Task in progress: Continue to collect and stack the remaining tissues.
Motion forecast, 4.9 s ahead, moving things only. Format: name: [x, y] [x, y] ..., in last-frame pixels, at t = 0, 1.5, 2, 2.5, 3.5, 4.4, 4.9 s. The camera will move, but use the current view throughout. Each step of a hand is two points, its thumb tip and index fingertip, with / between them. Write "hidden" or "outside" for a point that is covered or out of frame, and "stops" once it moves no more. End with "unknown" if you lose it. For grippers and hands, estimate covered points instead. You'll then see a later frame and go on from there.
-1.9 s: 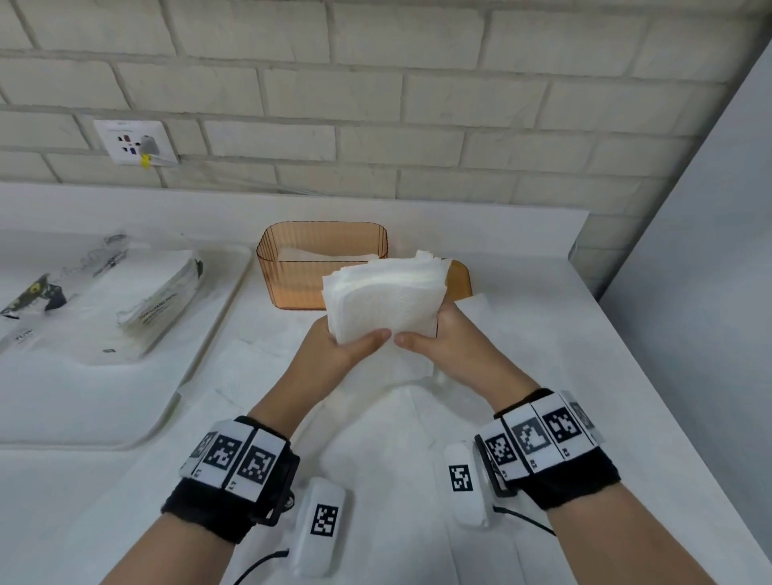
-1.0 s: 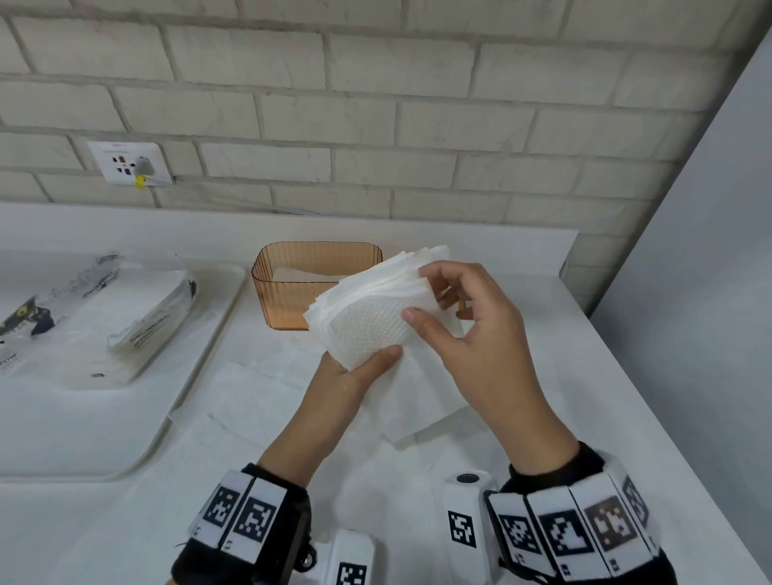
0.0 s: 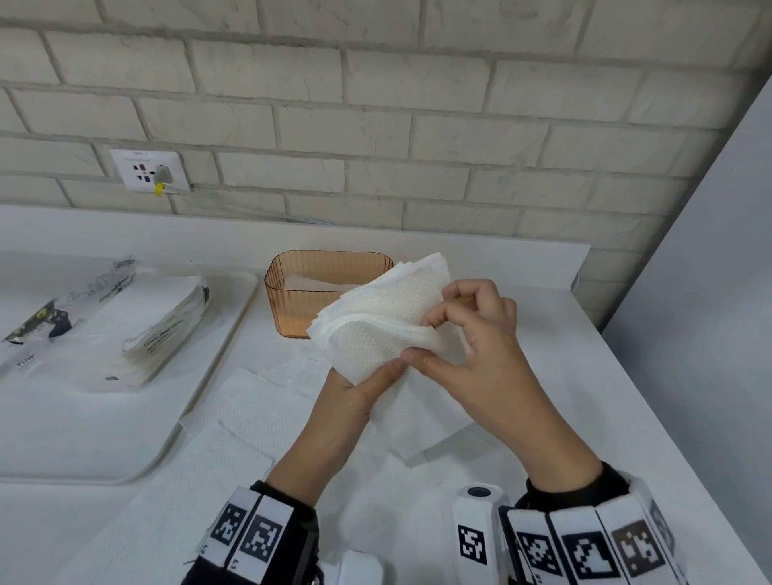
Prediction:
thick stack of white tissues: [386, 340] [374, 382] [394, 377] [391, 353] [348, 336] [340, 338] [340, 333]
single white tissue: [392, 344] [459, 255] [394, 370] hidden hidden hidden hidden
left hand: [403, 356]/[403, 333] [357, 354]/[368, 353] [339, 316]/[388, 318] [393, 327]/[388, 312] [295, 329]/[328, 310] [289, 334]/[322, 312] [291, 321]/[327, 302]
right hand: [399, 356]/[415, 335] [485, 199]/[482, 222] [421, 309]/[429, 310] [420, 329]/[419, 314] [417, 348]/[428, 357] [393, 337]/[412, 349] [412, 321]/[421, 338]

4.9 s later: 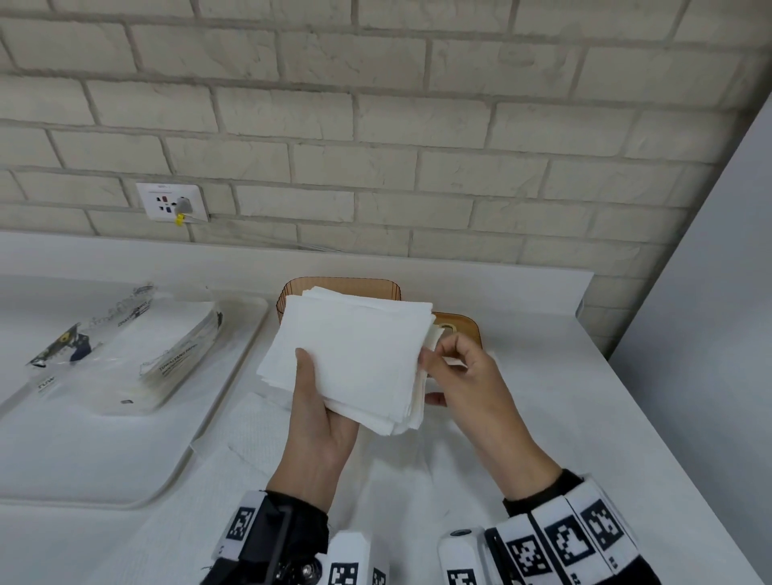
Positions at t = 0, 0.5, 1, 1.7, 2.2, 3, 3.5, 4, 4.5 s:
thick stack of white tissues: [350, 358] [342, 349] [339, 346] [329, 347] [333, 345] [367, 345] [360, 335] [379, 370] [388, 391]
left hand: [303, 346]/[336, 328] [298, 335]/[326, 317] [298, 338]/[326, 321] [289, 342]/[311, 326] [296, 336]/[327, 324] [342, 318]/[343, 308] [324, 320]/[354, 304] [350, 381]/[348, 357] [368, 405]/[357, 374]
right hand: [419, 348]/[428, 364] [427, 318]/[435, 317] [397, 345]/[406, 359] [382, 368]/[396, 366] [374, 355]/[387, 344] [406, 335]/[437, 284] [405, 376]/[399, 350] [418, 378]/[420, 342] [423, 405]/[419, 367]

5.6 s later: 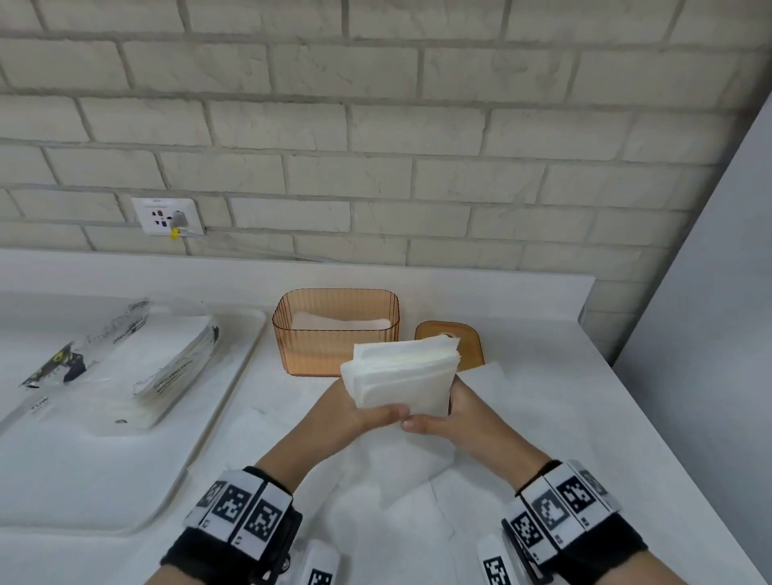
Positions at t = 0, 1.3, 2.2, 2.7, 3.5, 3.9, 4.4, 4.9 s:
thick stack of white tissues: [402, 396] [413, 388] [413, 401] [401, 387] [406, 412] [412, 408] [421, 391] [420, 389]
left hand: [412, 408]/[409, 362] [343, 365]/[344, 345] [348, 364]/[352, 370] [380, 404]/[368, 378] [382, 428]/[362, 393] [378, 413]/[367, 384] [336, 377]/[352, 368] [346, 377]/[354, 377]
right hand: [397, 422]/[405, 365] [456, 384]/[449, 376] [461, 388]/[454, 383] [446, 378]/[449, 357] [443, 422]/[447, 381] [439, 403]/[439, 380] [450, 393]/[447, 378] [450, 395]/[445, 374]

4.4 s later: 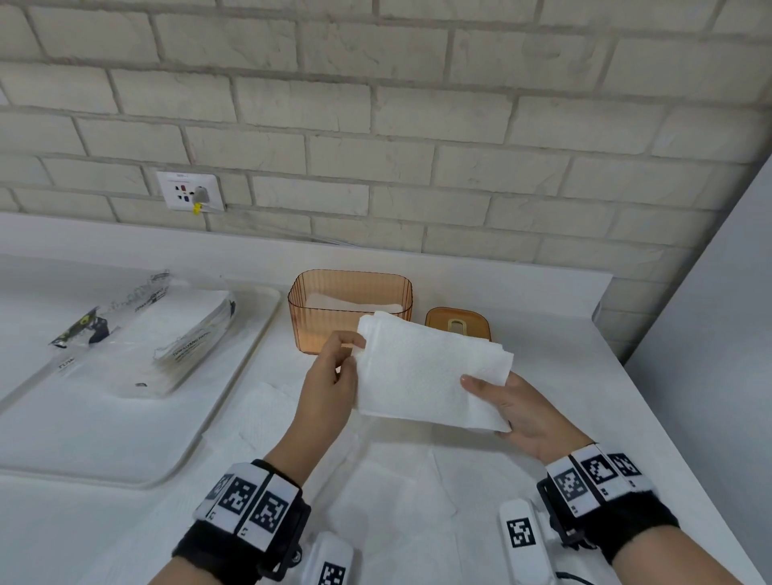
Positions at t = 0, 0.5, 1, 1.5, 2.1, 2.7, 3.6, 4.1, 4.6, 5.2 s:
thick stack of white tissues: [431, 374] [430, 372] [424, 376] [417, 371] [422, 378] [440, 347] [375, 322] [402, 378] [404, 385] [398, 386]
left hand: [349, 355]/[365, 347] [358, 355]/[366, 355] [366, 348]/[359, 363] [386, 377]/[379, 346] [397, 364]/[389, 345] [400, 340]/[392, 325] [392, 326]/[386, 315] [380, 401]/[374, 367] [371, 393]/[373, 366] [371, 394]/[371, 373]
right hand: [459, 379]/[457, 364] [459, 379]/[455, 360] [450, 377]/[452, 357] [453, 375]/[456, 345] [456, 372]/[452, 351] [448, 346]/[443, 325] [419, 370]/[421, 349] [444, 375]/[444, 347] [442, 389]/[438, 358] [439, 386]/[442, 360]

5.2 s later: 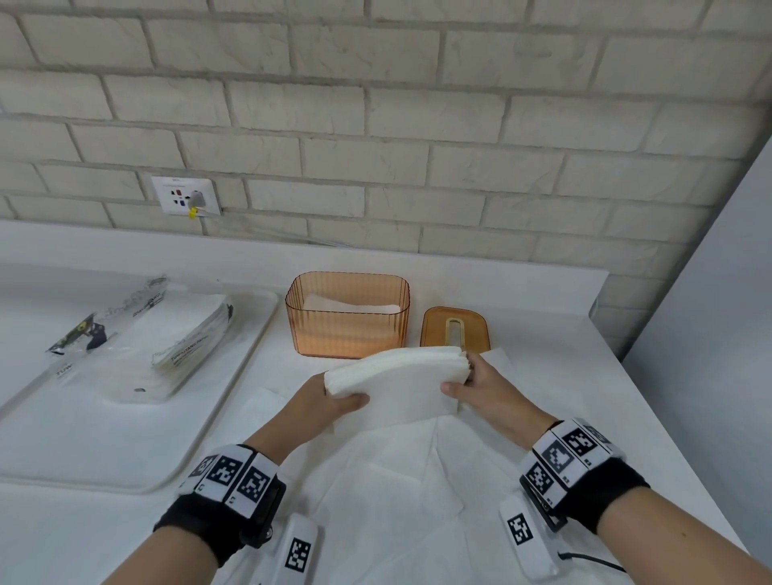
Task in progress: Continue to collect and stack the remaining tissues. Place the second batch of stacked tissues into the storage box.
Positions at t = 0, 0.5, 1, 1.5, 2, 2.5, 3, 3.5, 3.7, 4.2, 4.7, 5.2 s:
thick stack of white tissues: [397, 386] [395, 381] [401, 356] [380, 371] [352, 359] hidden hidden hidden hidden hidden [293, 320] [293, 320]
left hand: [370, 394]/[370, 374] [370, 382]/[367, 366] [363, 351]/[363, 343] [331, 344]/[328, 344] [299, 339]/[294, 356] unknown
right hand: [437, 386]/[440, 359] [431, 378]/[431, 349] [437, 352]/[434, 336] [420, 363]/[413, 360] [391, 362]/[388, 354] unknown

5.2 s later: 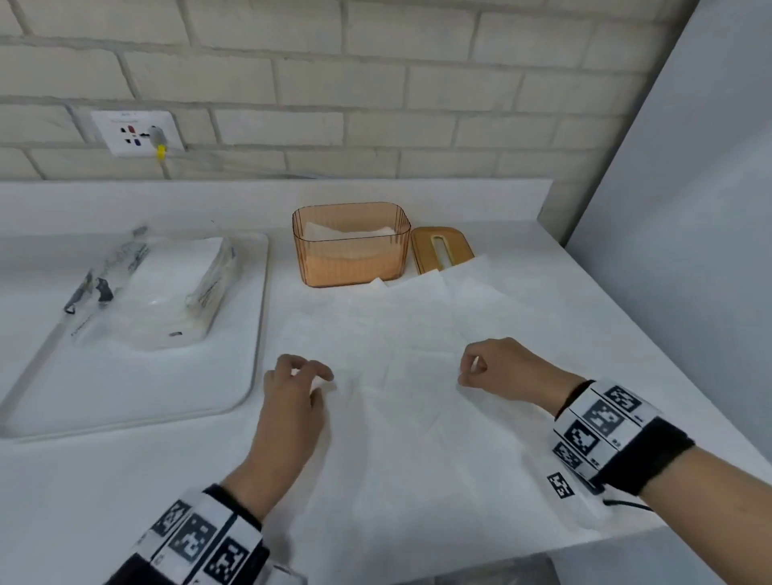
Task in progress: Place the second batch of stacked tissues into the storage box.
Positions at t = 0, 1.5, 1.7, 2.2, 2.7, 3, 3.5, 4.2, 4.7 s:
thin stack of white tissues: [316, 384] [306, 329] [297, 334] [230, 379] [256, 373] [286, 366] [263, 303] [377, 298] [357, 308]
bunch of loose white tissues: [422, 302] [422, 302] [422, 302] [419, 302] [377, 274] [382, 289] [406, 243] [427, 227] [424, 155]
left hand: [311, 390]/[330, 373] [240, 294]/[296, 292] [265, 327]/[277, 317] [187, 368]/[201, 346] [238, 369]/[241, 347] [269, 363]/[277, 344] [251, 307]/[260, 290] [354, 281]/[357, 248] [329, 294]/[326, 266]
right hand: [458, 378]/[466, 377] [313, 322]/[315, 316] [349, 297]/[363, 315] [384, 337]/[382, 302] [381, 249]/[380, 247] [397, 269]/[395, 268] [428, 198]/[422, 201] [416, 203]/[420, 207] [444, 168]/[439, 162]

